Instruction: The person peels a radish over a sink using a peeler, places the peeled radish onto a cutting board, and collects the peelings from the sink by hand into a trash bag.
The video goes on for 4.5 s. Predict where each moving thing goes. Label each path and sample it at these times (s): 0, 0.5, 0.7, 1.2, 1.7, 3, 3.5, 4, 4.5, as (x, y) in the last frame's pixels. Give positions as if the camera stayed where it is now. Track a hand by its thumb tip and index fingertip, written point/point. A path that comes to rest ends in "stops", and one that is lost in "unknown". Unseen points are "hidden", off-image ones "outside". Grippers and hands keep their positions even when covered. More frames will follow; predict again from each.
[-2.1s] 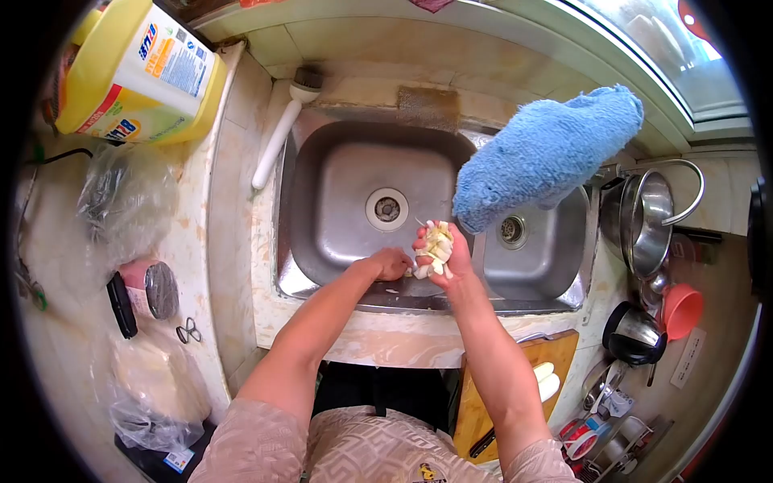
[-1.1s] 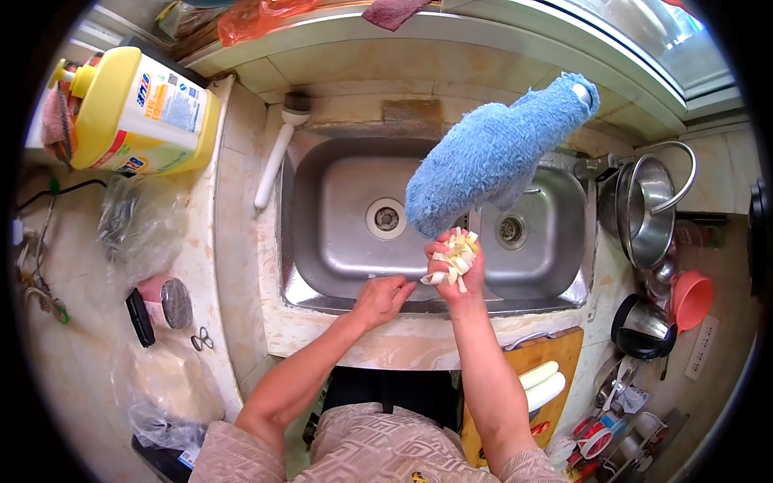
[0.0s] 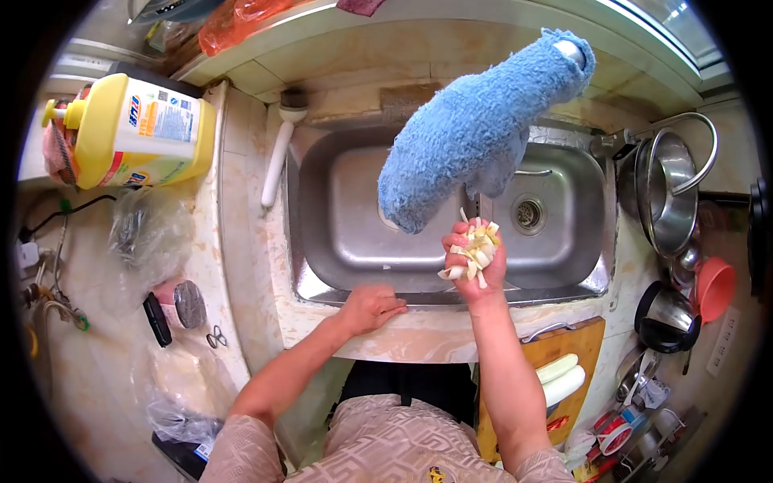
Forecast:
bunch of white radish peelings: (477, 251) (474, 259) (471, 262) (472, 256) (483, 270) (414, 351) (425, 401) (422, 459) (411, 469)
left hand: (403, 314)/(403, 302) (389, 259)/(387, 258) (390, 270)/(391, 269) (394, 290)/(383, 291) (408, 238)/(397, 242) (470, 405)/(482, 401) outside outside outside
right hand: (488, 224)/(479, 226) (486, 229)/(476, 231) (485, 232)/(476, 233) (492, 224)/(483, 225) (500, 231)/(493, 232) (495, 455)/(483, 459) outside outside outside

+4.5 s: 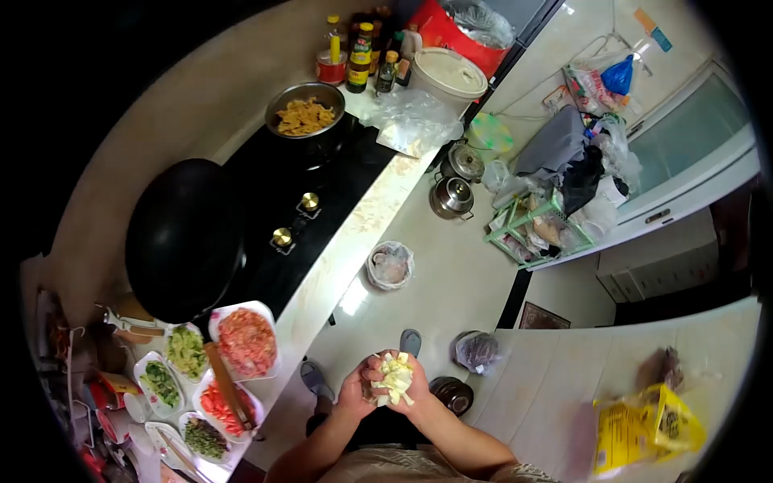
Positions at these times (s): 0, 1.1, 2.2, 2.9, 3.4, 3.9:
bunch of white radish peelings: (395, 378) (399, 248) outside stops
small trash bin lined with a white bag: (390, 266) (390, 266) (383, 273) (409, 328) (356, 403) outside
left hand: (364, 357)/(374, 360) (394, 251)/(397, 255) (384, 273)/(383, 278) (415, 331)/(415, 319) (357, 426)/(354, 425) outside
right hand: (398, 353)/(391, 360) (409, 245)/(403, 251) (402, 279)/(406, 283) (441, 320)/(441, 317) (373, 395)/(374, 391) outside

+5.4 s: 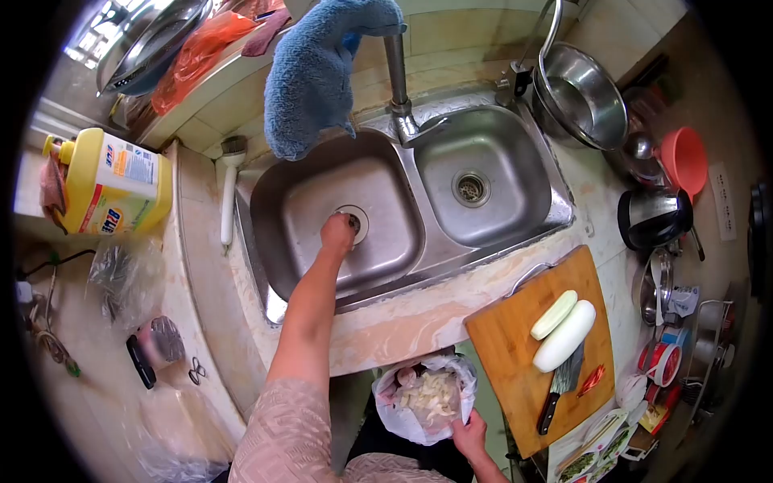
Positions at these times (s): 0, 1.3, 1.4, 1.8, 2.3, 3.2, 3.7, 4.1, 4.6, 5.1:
small trash bin lined with a white bag: (424, 397) (439, 409) (437, 407) (441, 410) (441, 414) (445, 416) (444, 419) (446, 420) (443, 412) (439, 401)
round metal sink strainer: (351, 223) (443, 409) (449, 422) (444, 437) (443, 426) (444, 442) (442, 426) (418, 428) (443, 408) (326, 242)
left hand: (352, 228)/(348, 223) (454, 425)/(449, 408) (460, 431)/(453, 420) (452, 452)/(446, 434) (452, 448)/(452, 426) (452, 455)/(453, 438) (454, 445)/(456, 427) (418, 445)/(435, 421) (446, 444)/(447, 395) (335, 256)/(319, 245)
right hand: (457, 420)/(458, 411) (466, 432)/(466, 426) (464, 430)/(465, 425) (470, 433)/(471, 428) (469, 435)/(470, 430) (472, 436)/(474, 430) (474, 436)/(475, 431) (476, 437)/(477, 431) (474, 432)/(475, 426) (469, 423)/(471, 416)

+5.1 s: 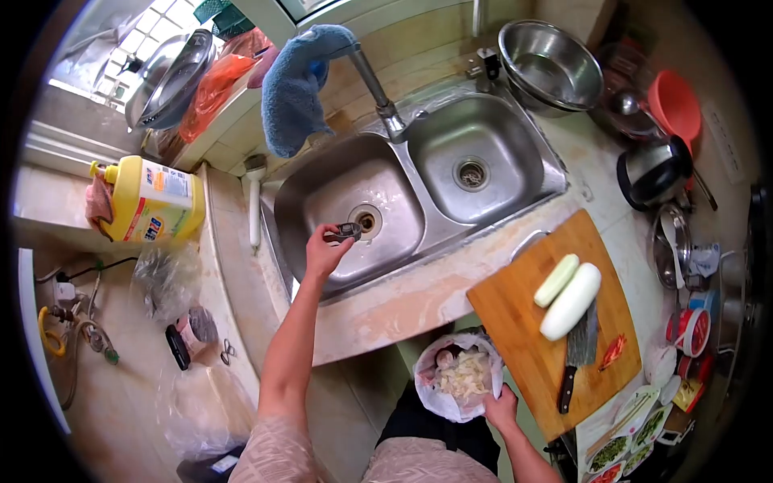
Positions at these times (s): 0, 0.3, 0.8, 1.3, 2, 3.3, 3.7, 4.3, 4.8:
round metal sink strainer: (345, 232) (361, 219) stops
left hand: (352, 240)/(338, 232) (364, 228)/(352, 216) (368, 243)/(366, 239) (335, 238)/(335, 236) (324, 253)/(325, 242) (325, 282)/(334, 283) (341, 281)/(340, 286) (329, 292)/(334, 288) (331, 301)/(333, 296)
right hand: (489, 397)/(492, 390) (481, 391)/(485, 389) (476, 385)/(478, 377) (474, 384)/(477, 377) (472, 377)/(475, 370) (479, 380)/(485, 369) (485, 385)/(489, 377) (488, 390)/(490, 381) (490, 394)/(492, 384)

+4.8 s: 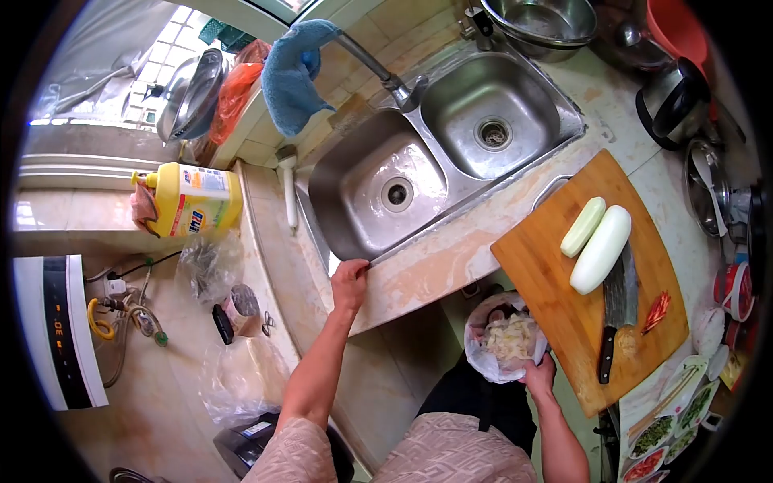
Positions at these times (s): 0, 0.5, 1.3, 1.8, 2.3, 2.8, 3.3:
small trash bin lined with a white bag: (505, 337) (495, 339) (495, 337) (551, 414) (578, 453) (574, 419) (589, 440)
left hand: (362, 266)/(365, 261) (479, 347)/(492, 334) (491, 368)/(503, 358) (545, 437)/(545, 435) (552, 476)/(556, 469) (559, 458)/(560, 453) (557, 470)/(552, 465)
right hand: (528, 361)/(531, 351) (521, 360)/(524, 352) (514, 368)/(518, 363) (543, 427)/(544, 424) (562, 452)/(560, 449) (562, 419)/(554, 418) (556, 433)/(557, 433)

